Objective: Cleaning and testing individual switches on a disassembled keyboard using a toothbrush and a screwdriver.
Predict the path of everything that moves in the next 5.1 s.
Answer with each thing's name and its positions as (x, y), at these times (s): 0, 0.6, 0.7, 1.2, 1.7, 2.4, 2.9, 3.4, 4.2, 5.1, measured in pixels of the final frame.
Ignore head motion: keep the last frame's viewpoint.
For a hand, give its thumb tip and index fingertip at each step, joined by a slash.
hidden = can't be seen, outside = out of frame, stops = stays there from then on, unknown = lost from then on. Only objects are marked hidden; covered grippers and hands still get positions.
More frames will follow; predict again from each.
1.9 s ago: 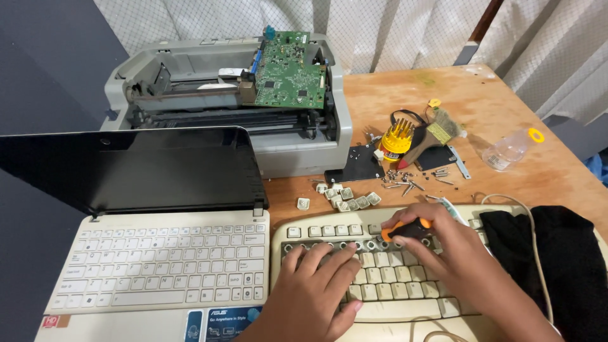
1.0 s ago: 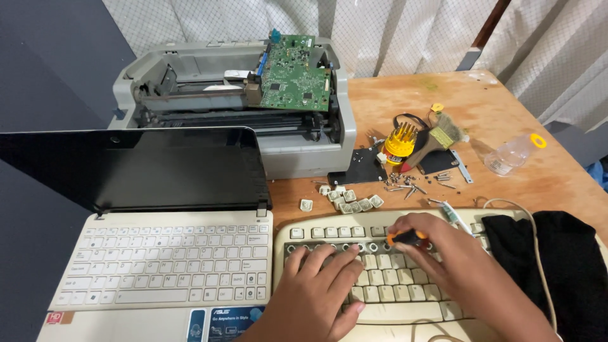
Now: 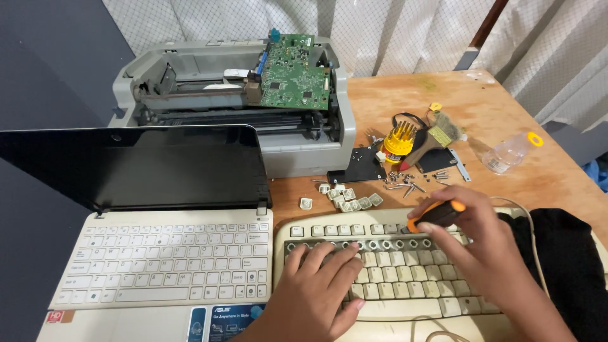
black and orange screwdriver: (435, 216) (408, 239) (410, 236) (411, 236) (410, 238) (435, 225) (416, 235) (419, 241) (422, 228) (436, 220)
right hand: (428, 230)/(437, 197) (405, 251)/(398, 231) (408, 248)/(400, 229) (410, 250)/(401, 230) (408, 249)/(401, 229) (429, 239)/(430, 214) (415, 248)/(407, 231) (418, 252)/(408, 240) (416, 241)/(413, 222) (428, 233)/(432, 211)

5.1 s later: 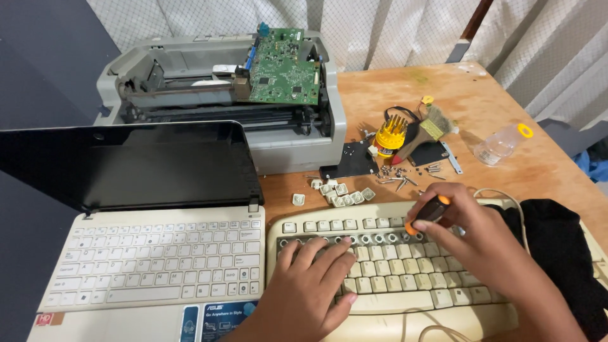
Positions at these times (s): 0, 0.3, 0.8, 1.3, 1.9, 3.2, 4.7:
black and orange screwdriver: (427, 214) (424, 216) (416, 224) (416, 223) (425, 218) (421, 230) (428, 219)
right hand: (420, 227)/(424, 204) (415, 231)/(418, 211) (410, 238)/(407, 220) (409, 238)/(407, 223) (412, 235)/(416, 209) (416, 242)/(409, 227) (419, 235)/(417, 219)

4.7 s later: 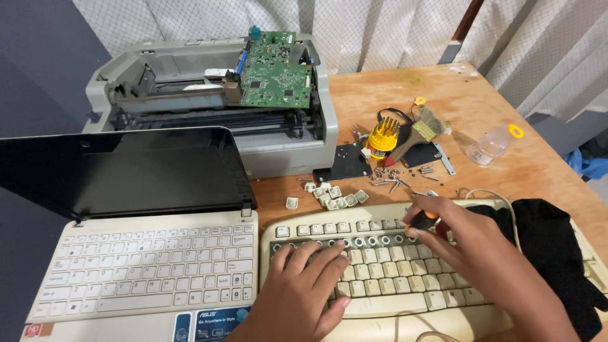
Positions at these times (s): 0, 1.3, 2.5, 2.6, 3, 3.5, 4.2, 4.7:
black and orange screwdriver: (422, 221) (425, 215) (422, 217) (423, 219) (430, 214) (411, 226) (424, 249) (421, 249)
right hand: (413, 238)/(411, 221) (412, 234)/(413, 214) (414, 234)/(416, 210) (412, 235)/(412, 215) (415, 233)/(420, 211) (405, 241)/(402, 220) (418, 257)/(413, 259) (414, 257)/(409, 260)

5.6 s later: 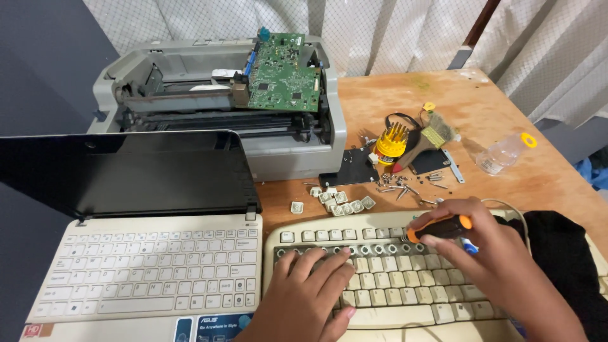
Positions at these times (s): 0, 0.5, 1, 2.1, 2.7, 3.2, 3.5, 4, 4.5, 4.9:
black and orange screwdriver: (440, 228) (415, 246) (417, 235) (411, 234) (404, 241) (401, 235) (401, 233) (412, 229) (386, 242) (389, 237)
right hand: (430, 244)/(436, 217) (412, 259)/(401, 238) (409, 248)/(409, 227) (401, 249)/(404, 229) (394, 256)/(391, 242) (391, 250)/(390, 222) (390, 246)/(388, 218) (398, 242)/(404, 206) (375, 256)/(367, 223) (377, 253)/(370, 214)

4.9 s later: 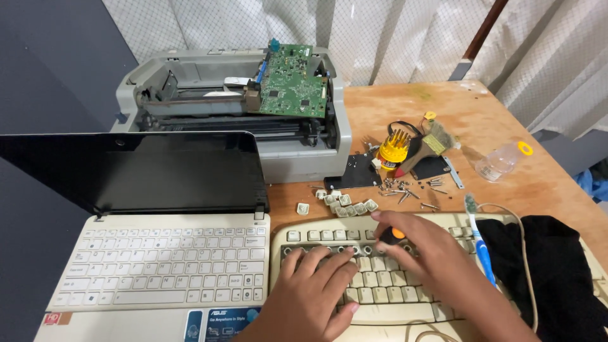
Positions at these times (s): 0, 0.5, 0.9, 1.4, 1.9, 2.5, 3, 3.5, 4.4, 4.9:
black and orange screwdriver: (391, 236) (392, 236) (391, 236) (392, 236) (396, 232) (391, 237) (417, 210) (382, 229) (380, 234) (379, 238)
right hand: (380, 252)/(374, 214) (381, 252)/(375, 215) (383, 252)/(373, 214) (382, 250)/(381, 228) (382, 245)/(384, 226) (379, 252)/(377, 233) (402, 221)/(403, 203) (370, 245)/(373, 223) (367, 250)/(370, 223) (364, 253)/(366, 238)

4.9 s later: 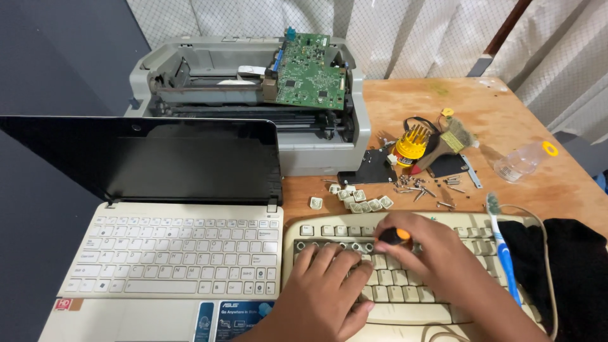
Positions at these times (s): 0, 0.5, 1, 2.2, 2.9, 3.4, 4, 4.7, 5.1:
black and orange screwdriver: (394, 237) (394, 233) (394, 229) (390, 236) (388, 233) (390, 229) (389, 230) (392, 231) (409, 222)
left hand: (370, 304)/(369, 266) (371, 304)/(369, 266) (371, 303)/(368, 266) (374, 306)/(355, 281) (391, 341)/(361, 270) outside/(363, 270) (390, 338)/(363, 266) outside/(363, 266) outside/(364, 267)
right hand: (378, 251)/(381, 235) (380, 249)/(382, 225) (381, 243)/(383, 215) (376, 249)/(377, 231) (373, 250)/(378, 226) (375, 245)/(381, 219) (374, 245)/(379, 225) (374, 249)/(379, 225) (390, 236)/(400, 211)

